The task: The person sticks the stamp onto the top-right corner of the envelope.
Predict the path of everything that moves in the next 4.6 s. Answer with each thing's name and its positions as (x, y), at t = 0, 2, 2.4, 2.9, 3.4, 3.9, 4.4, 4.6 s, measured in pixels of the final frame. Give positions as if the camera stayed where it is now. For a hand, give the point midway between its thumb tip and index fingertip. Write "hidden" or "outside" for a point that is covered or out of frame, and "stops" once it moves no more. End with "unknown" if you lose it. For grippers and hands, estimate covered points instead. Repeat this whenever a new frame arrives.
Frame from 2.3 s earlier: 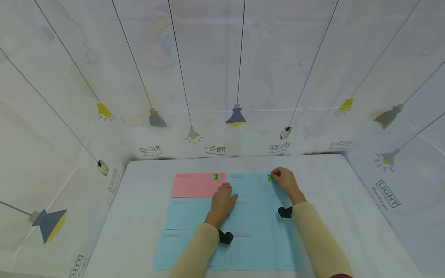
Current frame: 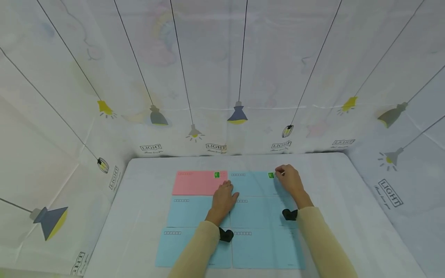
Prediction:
right hand: (281, 171) (333, 217) (324, 237) (323, 244) stops

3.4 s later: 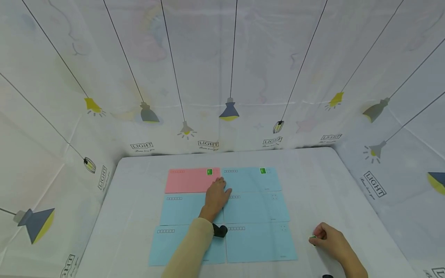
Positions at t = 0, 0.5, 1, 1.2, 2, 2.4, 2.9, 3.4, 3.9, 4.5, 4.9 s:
green postage stamp: (314, 240) (314, 240) (315, 241) (314, 241) (308, 225) (295, 215) (282, 203) (272, 197) (268, 196) stops
left hand: (233, 184) (233, 185) (233, 183) (233, 186) (234, 209) stops
right hand: (316, 236) (316, 235) (316, 236) (316, 235) (313, 220) (300, 209) (289, 199) (278, 193) (275, 193) stops

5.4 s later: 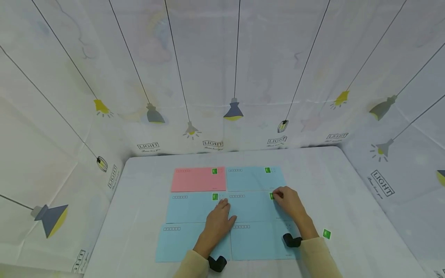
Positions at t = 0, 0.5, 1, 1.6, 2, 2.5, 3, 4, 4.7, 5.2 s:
green postage stamp: (327, 234) (327, 234) (327, 234) (327, 234) (327, 234) hidden hidden (311, 229) (293, 224) (282, 225)
left hand: (237, 209) (238, 205) (242, 220) (242, 239) (241, 244) stops
right hand: (278, 194) (281, 192) (293, 197) (315, 216) (317, 225) (319, 228) (328, 230) (318, 225) (298, 220) (287, 220)

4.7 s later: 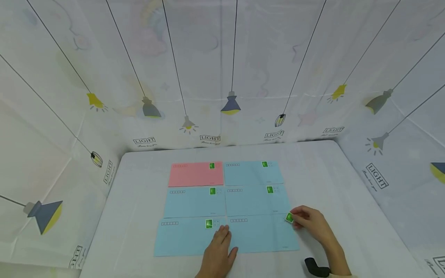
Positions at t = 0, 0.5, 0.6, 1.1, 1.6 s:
green postage stamp: (290, 218) (280, 218) stops
right hand: (295, 213) (284, 214) stops

